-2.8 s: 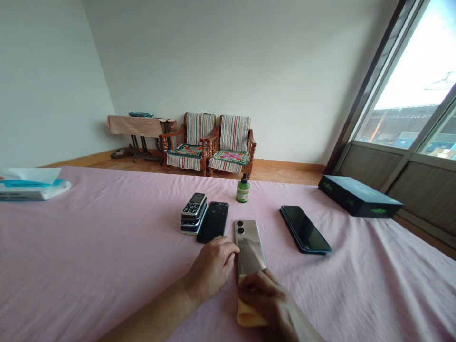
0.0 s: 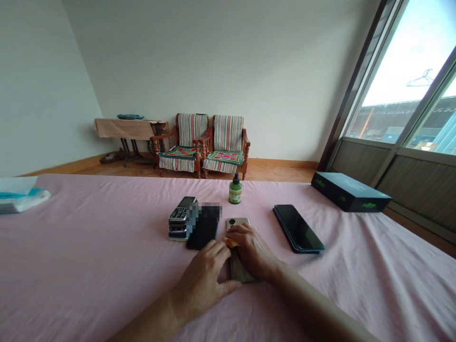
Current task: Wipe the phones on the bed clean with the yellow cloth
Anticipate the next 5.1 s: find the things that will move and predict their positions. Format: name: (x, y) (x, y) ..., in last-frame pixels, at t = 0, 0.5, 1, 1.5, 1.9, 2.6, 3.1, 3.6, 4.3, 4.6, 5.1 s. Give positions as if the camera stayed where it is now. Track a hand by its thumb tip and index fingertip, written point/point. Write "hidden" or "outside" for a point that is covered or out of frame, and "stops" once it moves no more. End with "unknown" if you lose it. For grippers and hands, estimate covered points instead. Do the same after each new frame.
yellow cloth: (232, 243) (233, 244) (239, 244) (238, 235) (231, 228) (242, 238) (237, 239) (236, 234) (233, 231) (232, 230) (231, 235)
right hand: (234, 243)/(225, 247) (237, 241)/(227, 245) (242, 243)/(231, 244) (241, 236)/(236, 235) (231, 227)/(235, 227) (245, 235)/(238, 240) (241, 242)/(236, 241) (238, 233)/(228, 234) (235, 236)/(230, 232) (235, 235)/(231, 233) (233, 237)/(227, 234)

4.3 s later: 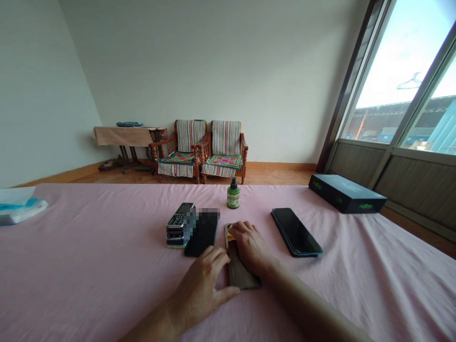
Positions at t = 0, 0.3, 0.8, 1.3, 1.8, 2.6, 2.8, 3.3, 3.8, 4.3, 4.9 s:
yellow cloth: (231, 237) (230, 235) (229, 240) (230, 239) (228, 244) (248, 258) (251, 256) (269, 254) (265, 245) (255, 251) (290, 267)
gold-backed smartphone: (240, 260) (240, 260) (241, 260) (241, 260) (241, 261) (239, 253) (241, 252) (240, 251) (234, 247) (229, 246) (239, 250)
left hand: (235, 293)/(235, 270) (235, 292)/(235, 269) (235, 292)/(235, 268) (235, 293)/(235, 270) (236, 292)/(236, 269) (231, 288)/(236, 254) (232, 289)/(237, 252) (239, 281)/(240, 248) (230, 265)/(229, 236) (227, 256)/(220, 235) (239, 259)/(227, 263)
right hand: (233, 241)/(228, 238) (233, 240)/(229, 239) (231, 242)/(225, 239) (233, 241)/(224, 234) (230, 243)/(220, 240) (249, 267)/(238, 267) (247, 258)/(243, 261) (265, 236)/(255, 237) (258, 235)/(255, 235) (261, 252)/(247, 246) (290, 263)/(280, 256)

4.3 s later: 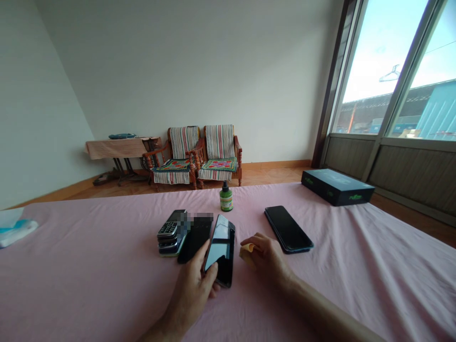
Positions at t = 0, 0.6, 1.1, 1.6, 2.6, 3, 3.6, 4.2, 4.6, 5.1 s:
yellow cloth: (248, 252) (280, 264) (301, 251) (320, 241) (318, 242) (304, 239) (302, 240) (303, 242) stops
gold-backed smartphone: (220, 250) (230, 253) (278, 228) (286, 223) stops
black smartphone: (196, 239) (196, 239) (196, 239) (196, 239) (196, 239) (196, 239) (200, 239) (199, 237) (199, 235) (221, 252)
left hand: (218, 260)/(212, 239) (230, 262)/(220, 267) (274, 236)/(272, 239) (287, 230)/(282, 227) (276, 257)/(265, 230) (205, 258)/(204, 235) (202, 255)/(204, 236) (216, 254)/(217, 238) (212, 248)/(209, 230) (227, 273)/(228, 250)
right hand: (253, 252)/(239, 247) (279, 260)/(270, 254) unknown

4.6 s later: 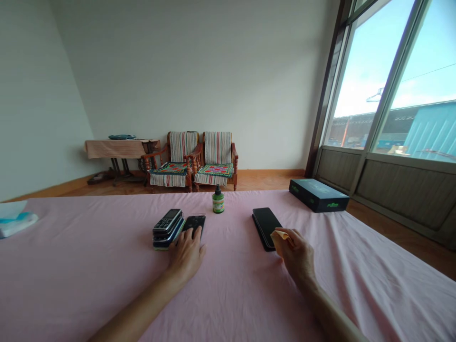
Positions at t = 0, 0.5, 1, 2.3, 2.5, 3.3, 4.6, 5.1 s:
yellow cloth: (279, 241) (279, 243) (274, 252) (215, 243) (214, 244) hidden (216, 264) (220, 258)
black smartphone: (191, 233) (209, 247) (218, 263) stops
left hand: (202, 245)/(201, 229) (214, 265)/(216, 246) (215, 305)/(217, 273) (214, 306)/(216, 281) (214, 305)/(217, 279) (212, 304)/(212, 284) (209, 297)/(216, 277) (212, 298)/(214, 282)
right hand: (276, 233)/(275, 232) (276, 237)/(275, 234) (269, 248)/(270, 243) (219, 246)/(206, 244) (218, 246)/(204, 243) unknown

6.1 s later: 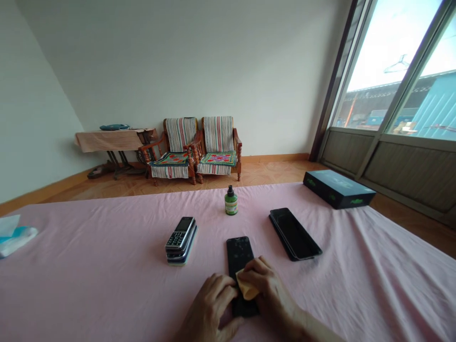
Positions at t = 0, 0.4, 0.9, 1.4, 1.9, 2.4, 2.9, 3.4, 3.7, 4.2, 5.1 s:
yellow cloth: (247, 285) (246, 284) (246, 254) (246, 251) (243, 247) (244, 246) (240, 248) (230, 254) (234, 245) (235, 241) (249, 258)
left hand: (236, 322)/(244, 300) (237, 319)/(241, 300) (234, 317)/(241, 298) (233, 314)/(242, 299) (232, 313)/(242, 297) (233, 315)/(242, 298) (232, 316)/(242, 298) (231, 314)/(240, 299) (233, 313)/(242, 297) stops
right hand: (248, 285)/(235, 284) (246, 281)/(235, 280) (246, 250)/(238, 255) (247, 250)/(240, 256) (245, 247)/(238, 252) (246, 246)/(238, 251) (243, 247)/(234, 251) (233, 248)/(227, 254) (238, 242)/(233, 248) (238, 238)/(231, 244) (253, 253)/(246, 260)

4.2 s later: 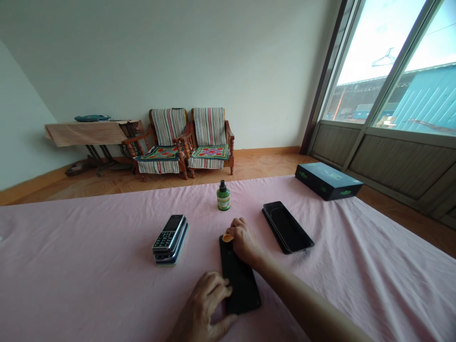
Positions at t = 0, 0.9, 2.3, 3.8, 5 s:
yellow cloth: (228, 237) (242, 254) (240, 244) (234, 254) (221, 249)
left hand: (230, 314)/(236, 297) (229, 313)/(237, 296) (234, 312)/(235, 297) (228, 309)/(227, 266) (227, 313)/(225, 267)
right hand: (231, 235)/(223, 241) (246, 249)/(239, 256) (246, 243)/(241, 250) (237, 255)/(234, 263) (221, 247)/(218, 252)

